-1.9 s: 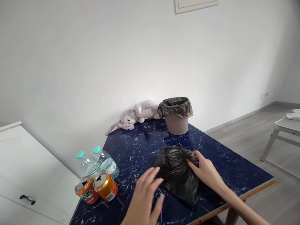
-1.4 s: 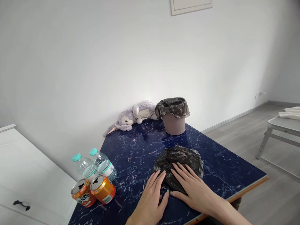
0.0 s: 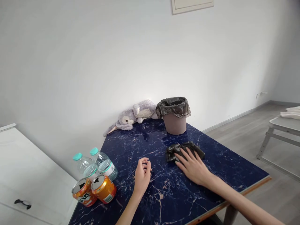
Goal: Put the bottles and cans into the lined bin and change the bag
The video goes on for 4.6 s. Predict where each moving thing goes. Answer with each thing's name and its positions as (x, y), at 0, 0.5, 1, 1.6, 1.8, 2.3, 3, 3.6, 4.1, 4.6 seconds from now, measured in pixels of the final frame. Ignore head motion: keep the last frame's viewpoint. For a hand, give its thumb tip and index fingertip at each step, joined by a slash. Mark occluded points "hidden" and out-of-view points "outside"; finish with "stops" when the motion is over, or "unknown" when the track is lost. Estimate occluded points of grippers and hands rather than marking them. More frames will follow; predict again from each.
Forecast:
folded black plastic bag: (186, 152) (203, 141) (200, 140) stops
left hand: (150, 161)/(149, 160) (153, 162)/(153, 163) (151, 157)/(152, 157) (154, 159)/(155, 159) stops
right hand: (178, 164)/(175, 153) (187, 150)/(184, 144) (156, 151)/(153, 147) (159, 151)/(156, 146) (159, 151)/(157, 146) (159, 151)/(156, 146) (158, 150)/(154, 143) (157, 150)/(151, 140) (157, 151)/(152, 144) (157, 152)/(152, 145)

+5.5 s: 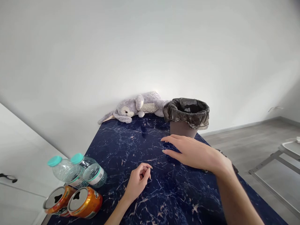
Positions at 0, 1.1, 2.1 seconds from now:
right hand: (165, 151)/(161, 142) (171, 154)/(167, 143) (171, 135)/(169, 130)

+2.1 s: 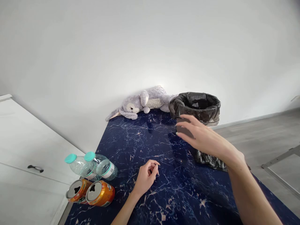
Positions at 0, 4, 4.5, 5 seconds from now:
small mauve bin: (193, 122) hidden (163, 156) (156, 160)
clear water bottle with teal cap: (81, 167) (81, 167) (75, 173) (109, 133)
right hand: (178, 133)/(175, 127) (76, 185)/(72, 170) (69, 183)/(65, 173) (114, 148)/(92, 126)

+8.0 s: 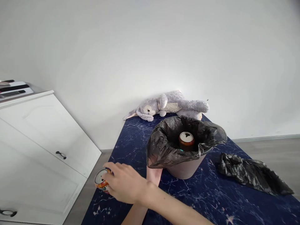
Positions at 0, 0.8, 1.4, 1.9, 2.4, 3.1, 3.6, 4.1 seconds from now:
black bin liner bag: (183, 145) (183, 145) (183, 145) (183, 145) (183, 145) (183, 145) (177, 148) (177, 147)
orange soda can: (103, 180) (102, 179) (101, 173) (182, 111) (180, 132) stops
right hand: (107, 185)/(106, 180) (104, 199)/(107, 196) (107, 187)/(108, 189) (192, 136)/(182, 127) (205, 129)/(197, 131) (217, 114)/(213, 115) (215, 116)/(213, 115) (215, 121)/(213, 110)

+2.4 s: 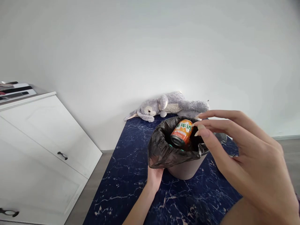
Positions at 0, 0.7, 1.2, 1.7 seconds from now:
black bin liner bag: (178, 150) (178, 150) (189, 147) (202, 141)
right hand: (205, 129)/(197, 130) (217, 114)/(213, 115) (215, 117)/(213, 115) (215, 121)/(213, 111)

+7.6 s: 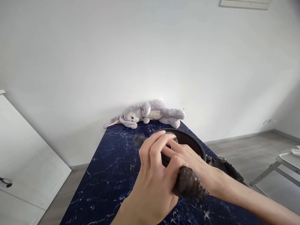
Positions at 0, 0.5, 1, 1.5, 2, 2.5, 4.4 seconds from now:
small mauve bin: (187, 145) (187, 145) (187, 145) (187, 145) (187, 145) (187, 145) (157, 160)
black bin liner bag: (183, 175) (179, 149) (189, 167) (179, 158) (171, 162) (170, 156) (208, 135)
left hand: (173, 169)/(183, 167) (177, 160)/(167, 136) (164, 155)/(167, 165) (166, 148)/(175, 159) (161, 139)/(169, 142) (145, 128)/(150, 132) (138, 141)/(142, 128)
right hand: (162, 168)/(155, 159) (167, 138)/(158, 139) unknown

